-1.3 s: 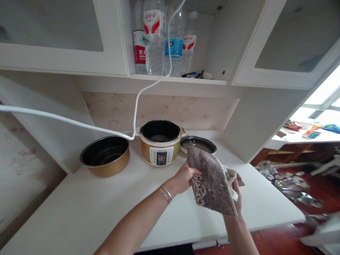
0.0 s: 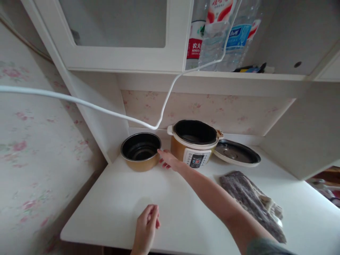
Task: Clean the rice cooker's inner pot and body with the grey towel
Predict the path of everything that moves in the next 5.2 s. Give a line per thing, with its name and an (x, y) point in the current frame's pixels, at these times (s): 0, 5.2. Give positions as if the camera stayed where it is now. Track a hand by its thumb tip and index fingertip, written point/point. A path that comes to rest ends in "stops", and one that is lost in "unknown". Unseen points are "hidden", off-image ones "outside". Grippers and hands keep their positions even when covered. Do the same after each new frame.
right hand: (158, 149)/(161, 153) (247, 158)/(241, 154)

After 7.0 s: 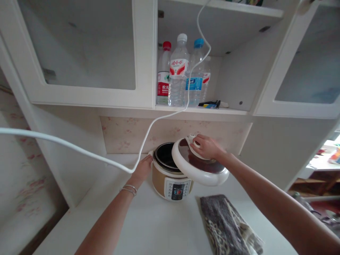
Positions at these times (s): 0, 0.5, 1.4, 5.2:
white and brown cooker lid: (200, 161) (177, 156) (175, 156) (174, 158)
right hand: (191, 144)/(194, 144) (170, 146)/(173, 144) (167, 145)/(169, 144) (168, 145)/(170, 142)

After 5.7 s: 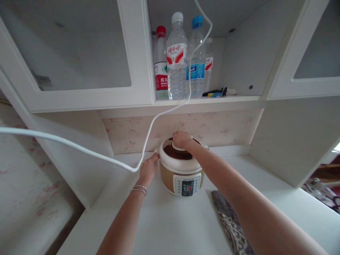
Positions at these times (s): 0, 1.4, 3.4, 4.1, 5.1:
grey patterned towel: (231, 225) (231, 225) (225, 241) (171, 140) (209, 166)
white and brown cooker lid: (181, 154) (181, 154) (190, 152) stops
left hand: (157, 158)/(160, 155) (157, 158)/(161, 156) (221, 222)/(218, 215) (176, 139)/(175, 136) (204, 178)/(214, 172)
right hand: (175, 140)/(175, 138) (174, 140)/(175, 138) (233, 230)/(221, 220) (228, 227)/(218, 227) (222, 228)/(216, 234)

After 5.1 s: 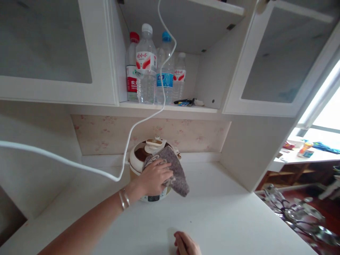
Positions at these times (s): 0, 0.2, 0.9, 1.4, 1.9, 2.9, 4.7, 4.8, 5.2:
grey patterned towel: (170, 170) (152, 170) (152, 164) (162, 165) (164, 166) (147, 130) (128, 194) (126, 198) (201, 231)
left hand: (164, 182)/(175, 176) (134, 180)/(147, 174) (150, 181)/(157, 166) (167, 183)/(174, 173) (155, 185)/(163, 172) (124, 163)/(127, 158) (112, 196)/(112, 187) (112, 196)/(112, 187) (129, 172)/(132, 170)

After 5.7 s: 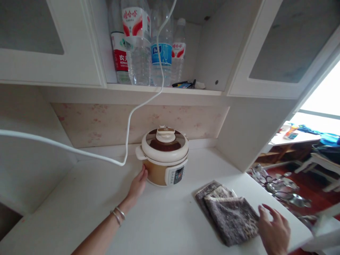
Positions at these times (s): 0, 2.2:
white and brown cooker lid: (165, 142) (208, 143)
gold and white rice cooker body: (165, 166) (205, 163)
left hand: (147, 170)/(145, 165) (179, 161)/(180, 163)
right hand: (256, 207)/(256, 204) (221, 218)/(217, 211)

